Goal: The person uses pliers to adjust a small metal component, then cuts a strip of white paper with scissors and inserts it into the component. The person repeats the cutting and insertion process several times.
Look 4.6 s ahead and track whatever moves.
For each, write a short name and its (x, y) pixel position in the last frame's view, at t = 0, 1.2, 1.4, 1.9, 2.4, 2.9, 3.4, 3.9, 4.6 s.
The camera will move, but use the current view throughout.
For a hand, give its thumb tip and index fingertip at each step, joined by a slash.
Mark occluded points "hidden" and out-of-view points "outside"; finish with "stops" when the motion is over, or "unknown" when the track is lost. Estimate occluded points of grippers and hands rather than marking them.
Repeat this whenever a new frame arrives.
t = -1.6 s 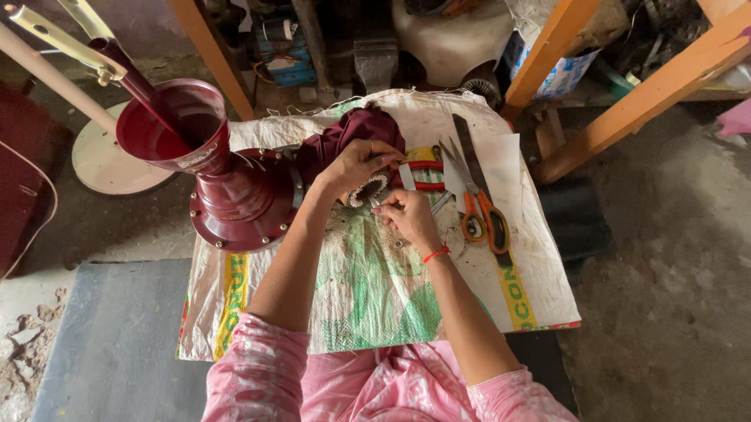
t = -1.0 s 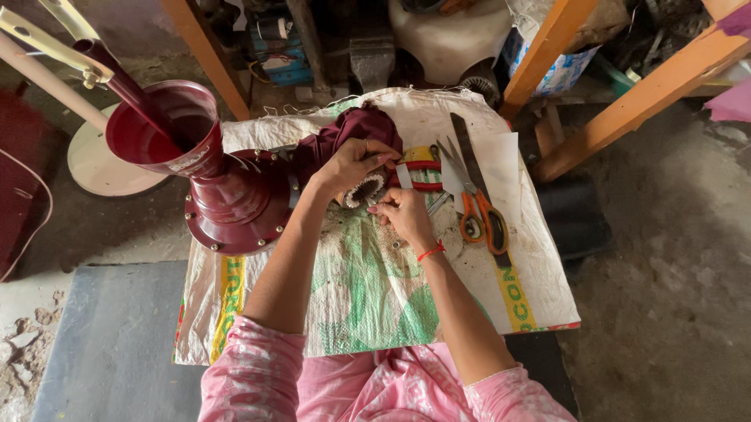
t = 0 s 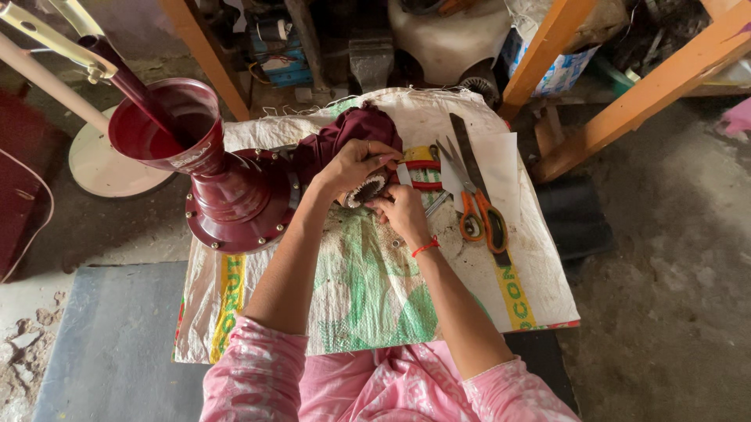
small white paper piece: (449, 178) (449, 178) (449, 178) (449, 178) (449, 178) (449, 178) (419, 179) (393, 197) (391, 197)
right hand: (373, 199)/(376, 206) (370, 201)/(374, 204) (368, 203)/(372, 202) (368, 203)/(373, 203) (367, 203)/(374, 203) (366, 201)/(374, 204) (420, 179)/(421, 179) (396, 207)/(393, 198) (395, 193)/(402, 198)

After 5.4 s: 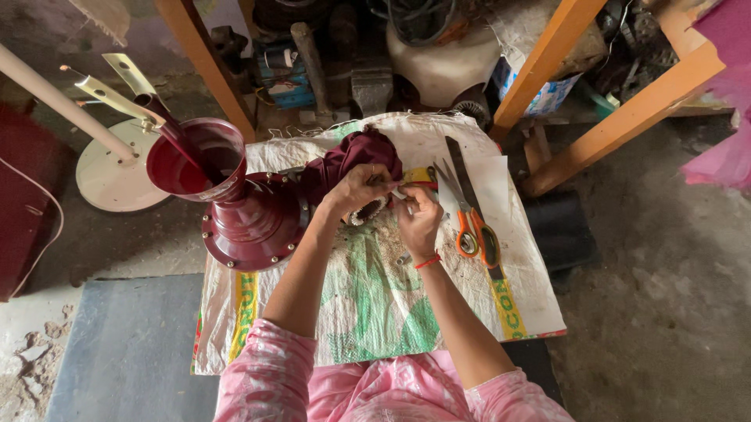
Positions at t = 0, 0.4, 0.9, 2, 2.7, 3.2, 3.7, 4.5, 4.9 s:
small white paper piece: (400, 195) (390, 200) (394, 196) (395, 196) (371, 220) stops
right hand: (397, 196)/(398, 189) (383, 199)/(396, 197) (390, 198)/(394, 190) (392, 197)/(392, 194) (379, 222)/(377, 225) (376, 216)/(377, 223) (370, 219)/(374, 222) (360, 226)/(374, 224) (371, 225)/(375, 226)

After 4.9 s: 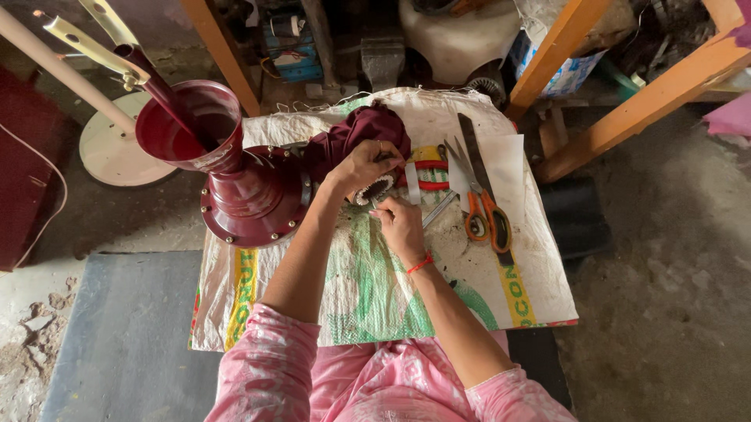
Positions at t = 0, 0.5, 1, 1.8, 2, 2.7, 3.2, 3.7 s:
small white paper piece: hidden hidden hidden (456, 180) (456, 180) (433, 192) (408, 197) (418, 190)
right hand: (378, 208)/(382, 210) (377, 203)/(380, 209) (376, 203)/(386, 207) (376, 199)/(387, 205) (374, 199)/(386, 203) (434, 188)/(432, 186) (415, 201)/(411, 190) (412, 184)/(417, 187)

